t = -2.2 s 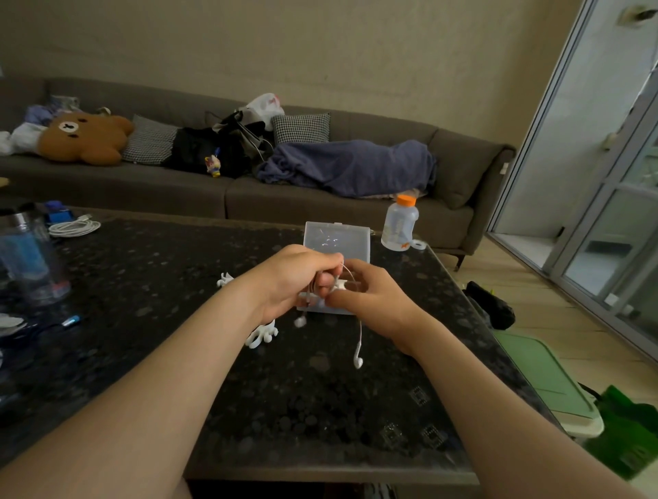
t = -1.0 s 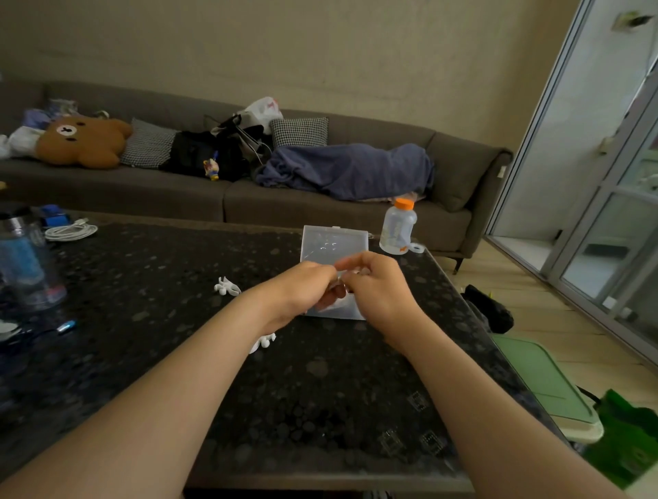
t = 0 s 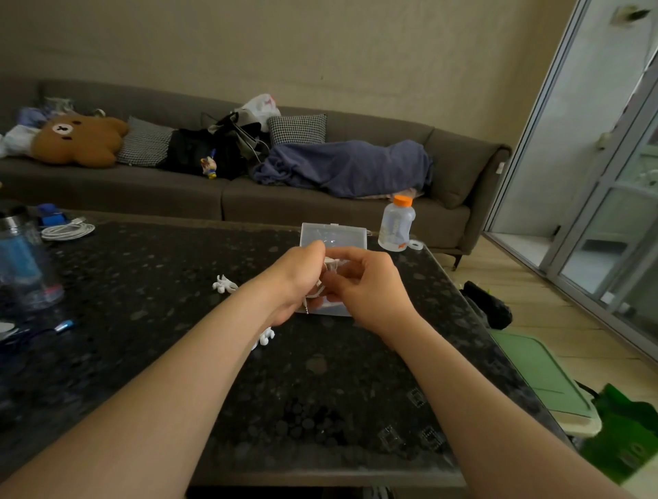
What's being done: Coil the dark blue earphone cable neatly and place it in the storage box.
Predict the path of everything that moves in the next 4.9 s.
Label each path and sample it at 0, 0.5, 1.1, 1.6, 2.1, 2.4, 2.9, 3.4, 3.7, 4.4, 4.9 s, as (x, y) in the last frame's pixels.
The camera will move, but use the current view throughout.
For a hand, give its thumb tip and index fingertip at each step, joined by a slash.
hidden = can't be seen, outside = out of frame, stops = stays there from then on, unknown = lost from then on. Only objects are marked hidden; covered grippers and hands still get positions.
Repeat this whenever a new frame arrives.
white wired earphones: (327, 273) (321, 252) (281, 258) (275, 258) (304, 268) (310, 273) (313, 254) (323, 252) (322, 256) (343, 249) (361, 279)
white figure-shaped cable clip: (265, 336) (265, 336) (247, 340) (279, 287) (318, 253) (318, 248) (319, 264) (326, 250) (324, 249) (344, 236) (362, 271)
left hand: (320, 255)/(331, 271) (306, 243)/(316, 252) (277, 263)/(273, 250) (264, 246)/(267, 250) (299, 255)/(308, 260) (305, 258)/(315, 262) (301, 247)/(317, 259) (316, 241)/(326, 245) (342, 254)/(342, 242) (350, 246)/(345, 242) (365, 277)/(343, 278)
right hand: (327, 273)/(323, 250) (321, 260)/(319, 242) (249, 332)/(256, 322) (281, 296)/(288, 305) (315, 256)/(322, 229) (315, 268)/(323, 226) (310, 262)/(318, 255) (321, 255)/(329, 233) (317, 280)/(322, 240) (357, 255)/(353, 248) (397, 320)/(412, 303)

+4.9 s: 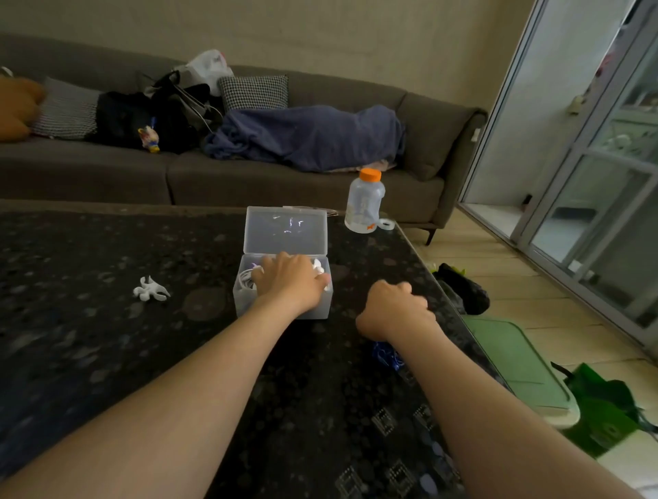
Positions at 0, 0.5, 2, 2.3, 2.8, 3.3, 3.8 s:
white wired earphones: (320, 274) hidden hidden hidden hidden hidden (309, 287)
white figure-shaped cable clip: (318, 266) hidden hidden hidden hidden hidden (303, 278)
dark blue wired earphones: (388, 355) (357, 323) (255, 274) (258, 282) (255, 302) (283, 309) (227, 332)
left hand: (324, 271)/(299, 273) (330, 280)/(331, 290) (252, 246)/(259, 253) (263, 268)/(269, 264) (255, 244)/(269, 252) (287, 316)/(287, 291) (250, 246)/(261, 258)
right hand: (363, 323)/(380, 299) (359, 319)/(355, 304) (281, 287)/(306, 251) (292, 277)/(296, 250) (287, 279)/(281, 275) (334, 241)/(317, 257) (334, 310)/(317, 294)

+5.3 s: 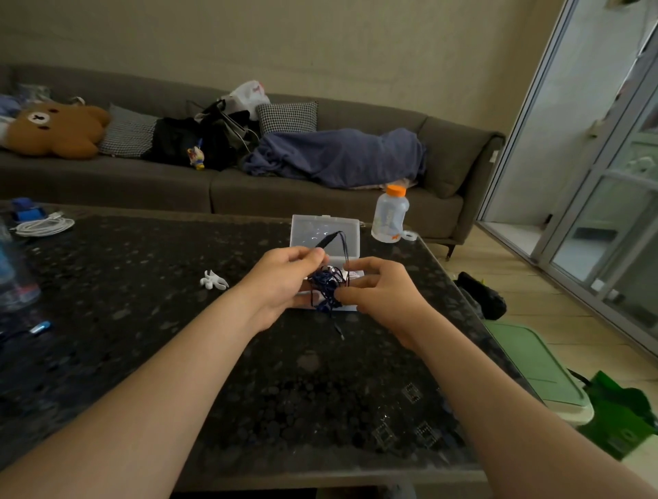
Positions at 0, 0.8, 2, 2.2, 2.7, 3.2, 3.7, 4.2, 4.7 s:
dark blue wired earphones: (327, 285) (335, 287) (331, 296) (343, 292) (341, 280) (336, 275) (343, 278) (338, 267) (333, 282)
left hand: (321, 252)/(330, 262) (326, 296)/(323, 262) (334, 275)/(335, 275) (343, 273)/(346, 279) (323, 279)/(328, 272) (314, 261)/(319, 265) (328, 254)/(330, 264) (324, 259)/(334, 257) (313, 260)/(323, 257)
right hand: (337, 293)/(342, 267) (377, 241)/(370, 248) (355, 274)/(339, 268) (360, 265)/(350, 263) (358, 273)/(356, 264) (333, 290)/(352, 285) (336, 286)/(337, 267) (351, 260)/(349, 268) (350, 268)/(358, 245)

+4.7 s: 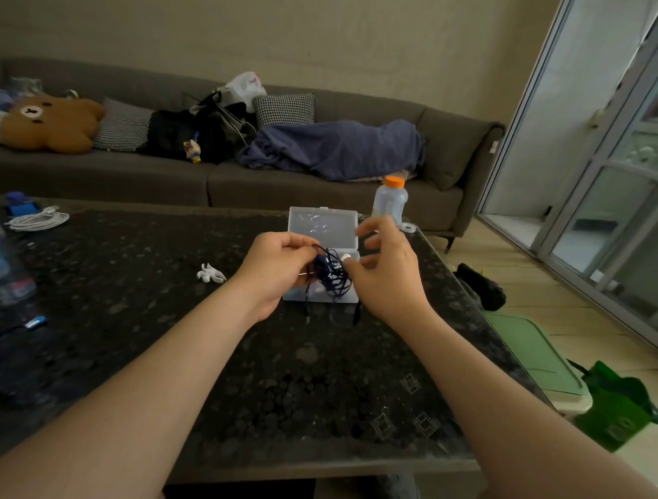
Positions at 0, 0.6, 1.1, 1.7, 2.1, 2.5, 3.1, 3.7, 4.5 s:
dark blue wired earphones: (331, 273) (328, 267) (339, 279) (337, 277) (339, 266) (343, 275) (321, 277) (314, 282) (325, 282)
left hand: (311, 251)/(321, 248) (303, 247)/(314, 238) (323, 260)/(335, 254) (333, 265)/(337, 247) (305, 265)/(325, 256) (337, 264)/(336, 266) (321, 239)/(334, 254) (311, 236)/(331, 258) (315, 250)/(326, 244)
right hand: (348, 259)/(356, 235) (359, 241)/(354, 242) (352, 240)/(350, 250) (340, 264)/(348, 236) (387, 246)/(386, 237) (378, 251)/(366, 233) (337, 289)/(328, 260) (339, 279)/(333, 253) (350, 271)/(332, 279)

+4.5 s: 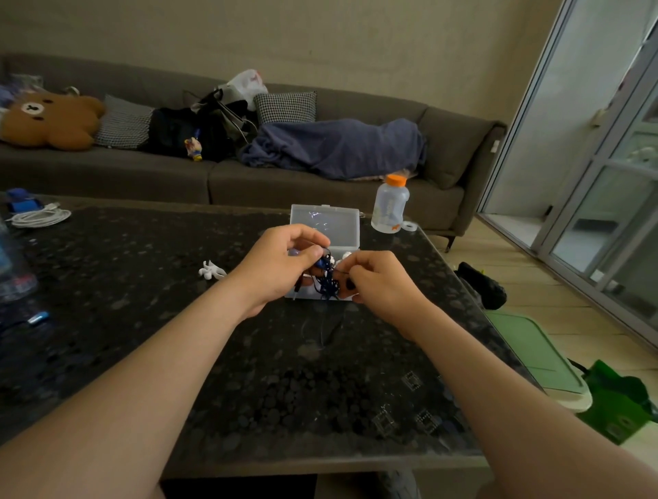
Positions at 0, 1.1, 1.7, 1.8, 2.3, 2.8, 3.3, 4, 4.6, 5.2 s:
dark blue wired earphones: (327, 279) (324, 282) (342, 290) (337, 292) (348, 298) (351, 289) (351, 280) (348, 280) (340, 274) (351, 290)
left hand: (317, 247)/(329, 241) (332, 262)/(340, 253) (341, 276)/(335, 264) (343, 278)/(336, 269) (339, 275)/(336, 274) (348, 273)/(342, 277) (322, 250)/(328, 241) (336, 264)/(337, 266) (314, 236)/(325, 240) (337, 248)/(340, 255)
right hand: (352, 269)/(334, 276) (339, 260)/(336, 270) (346, 260)/(337, 278) (344, 259)/(339, 281) (337, 276)/(348, 301) (363, 270)/(364, 287) (369, 261)/(357, 258) (355, 256)/(348, 256) (354, 257)/(339, 254) (347, 262)/(344, 256)

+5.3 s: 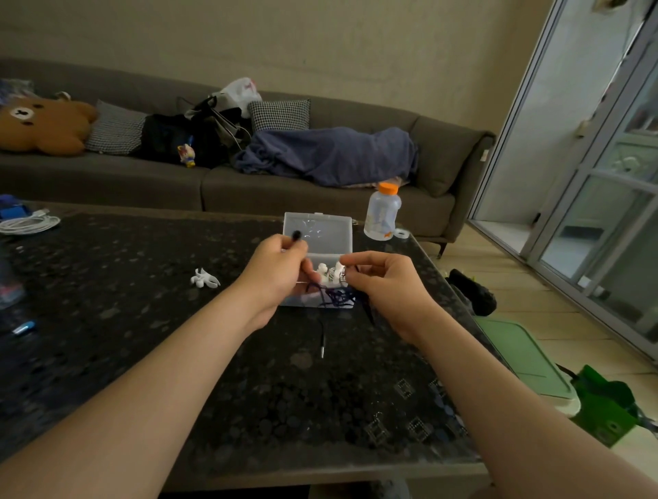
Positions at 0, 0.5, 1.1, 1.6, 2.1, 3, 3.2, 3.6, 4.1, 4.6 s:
dark blue wired earphones: (337, 295) (353, 278) (346, 286) (368, 287) (366, 300) (325, 305) (321, 297) (320, 292) (358, 262) (326, 282)
left hand: (305, 244)/(310, 249) (346, 278)/(341, 297) (329, 266)/(329, 259) (317, 258)/(311, 264) (308, 272)/(299, 295) (304, 268)/(308, 286) (295, 262)/(298, 285) (281, 271)/(276, 294) (279, 316)/(272, 317) (337, 259)/(343, 267)
right hand: (347, 273)/(340, 262) (365, 253)/(355, 245) (337, 281)/(330, 273) (353, 299)/(365, 304) (354, 319)/(349, 303) (350, 299)/(343, 300) (344, 286)/(347, 296) (349, 272)/(350, 298) (377, 234)/(366, 236) (360, 240)/(347, 251)

